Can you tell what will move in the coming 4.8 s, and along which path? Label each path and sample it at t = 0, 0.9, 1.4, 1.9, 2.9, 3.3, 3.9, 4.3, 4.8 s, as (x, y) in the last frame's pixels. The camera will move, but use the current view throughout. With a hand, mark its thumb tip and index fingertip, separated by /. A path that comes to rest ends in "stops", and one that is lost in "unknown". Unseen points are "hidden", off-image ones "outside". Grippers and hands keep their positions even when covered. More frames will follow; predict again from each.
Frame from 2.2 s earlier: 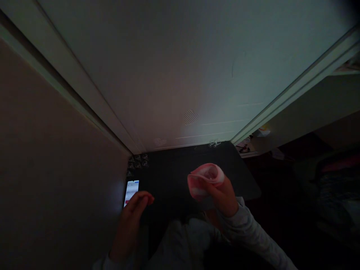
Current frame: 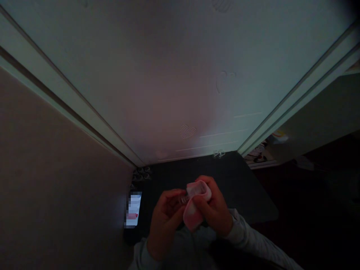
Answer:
pink and white patterned cloth: (196, 203) (192, 210) (192, 209) (194, 209) (191, 207) stops
clear plastic clip with ring: (184, 200) (181, 206) (183, 208) (184, 207) (182, 205) (182, 202) (182, 201) (182, 200) (186, 191)
left hand: (188, 206)/(182, 195) (188, 216)/(179, 206) (191, 218)/(186, 201) (191, 217)/(189, 200) (187, 213)/(185, 199) (187, 211)/(186, 198) (184, 209)/(186, 196) (184, 208)/(187, 197) (179, 212)/(188, 202)
right hand: (193, 197)/(194, 185) (188, 203)/(189, 189) (197, 192)/(187, 186) (196, 196)/(187, 188) (194, 198)/(181, 187) (194, 197)/(181, 187) (191, 192)/(183, 186) stops

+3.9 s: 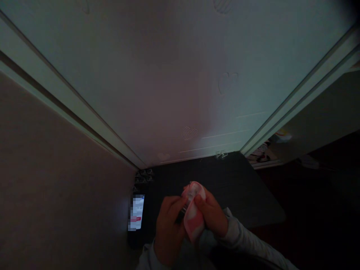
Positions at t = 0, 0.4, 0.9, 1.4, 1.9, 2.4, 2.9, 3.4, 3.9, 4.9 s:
pink and white patterned cloth: (194, 210) (194, 210) (194, 209) (189, 211) (187, 213) (187, 217) (188, 217) (203, 212) (200, 211) (193, 209)
clear plastic clip with ring: (186, 204) (187, 204) (190, 194) (187, 201) (185, 204) (184, 207) (185, 205) (203, 194) (200, 195) (195, 204)
left hand: (188, 212)/(190, 199) (189, 211)/(191, 200) (184, 215)/(192, 205) (181, 213)/(179, 211) (187, 214)/(186, 206) (186, 214)/(187, 218) (186, 212)/(187, 215) unknown
right hand: (195, 195)/(186, 189) (195, 193)/(187, 191) (194, 194)/(188, 191) (184, 208)/(181, 201) (181, 213)/(180, 207) (181, 216)/(179, 209) (182, 213)/(179, 207) (200, 197)/(197, 195) (197, 197)/(195, 196) (192, 215)/(187, 203)

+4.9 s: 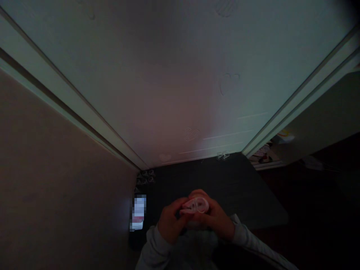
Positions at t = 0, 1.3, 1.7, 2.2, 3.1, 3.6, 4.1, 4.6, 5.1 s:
pink and white patterned cloth: (195, 210) (197, 214) (201, 219) (198, 223) (197, 228) (203, 228) (210, 231) (209, 225) (203, 221)
clear plastic clip with ring: (197, 205) (203, 200) (203, 198) (204, 200) (205, 220) (211, 225) (204, 218) (209, 209) (201, 198)
left hand: (191, 214)/(193, 202) (189, 216)/(188, 207) (196, 223)/(193, 209) (182, 219)/(181, 210) (191, 233)/(191, 224) (199, 228)/(202, 224) (203, 226)/(208, 221) (207, 231)/(209, 217) (194, 219)/(197, 219)
right hand: (194, 216)/(189, 204) (196, 213)/(197, 206) (205, 208)/(199, 202) (203, 209)/(202, 203) (197, 228)/(197, 217) (204, 231)/(200, 220) (210, 232)/(201, 216) (209, 226)/(201, 210) (197, 211)/(197, 205)

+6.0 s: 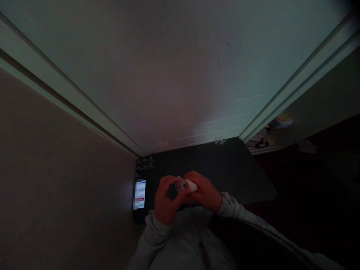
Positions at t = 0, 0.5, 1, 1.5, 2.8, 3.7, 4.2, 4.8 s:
pink and white patterned cloth: (188, 187) (189, 187) (190, 180) (194, 182) (194, 182) (198, 183) stops
clear plastic clip with ring: (179, 186) (175, 188) (182, 189) (186, 194) (180, 186) (185, 188) (188, 185) (185, 180)
left hand: (185, 189)/(181, 182) (177, 192)/(173, 181) (185, 194)/(183, 185) (189, 195)/(189, 188) (185, 190)/(178, 182) (178, 181)/(185, 199) (191, 189)/(189, 198) (185, 187)/(182, 179)
right hand: (185, 192)/(182, 187) (186, 188)/(179, 182) (192, 179)/(181, 179) (192, 176)/(185, 183) (190, 179)/(186, 173) (194, 184)/(188, 174) (195, 178)/(188, 173) (193, 177)/(193, 178)

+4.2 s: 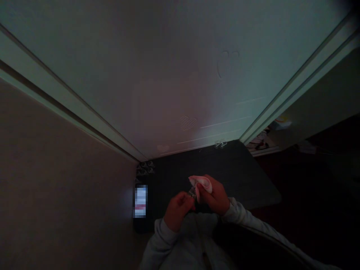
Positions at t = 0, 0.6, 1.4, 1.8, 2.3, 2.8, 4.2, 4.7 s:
clear plastic clip with ring: (191, 193) (187, 187) (191, 188) (194, 200) (193, 200) (190, 201) hidden hidden
left hand: (195, 197)/(192, 206) (188, 194)/(185, 186) (188, 197)/(196, 193) (197, 202)/(198, 192) (196, 203)/(199, 194) (198, 203)/(195, 199) (190, 202)/(200, 198) (192, 196)/(190, 189)
right hand: (198, 185)/(191, 179) (196, 184)/(196, 184) (195, 182)/(191, 188) (195, 181)/(192, 183) (194, 182)/(192, 180) (192, 184)/(190, 182) (192, 184)/(187, 182) (193, 182)/(191, 179)

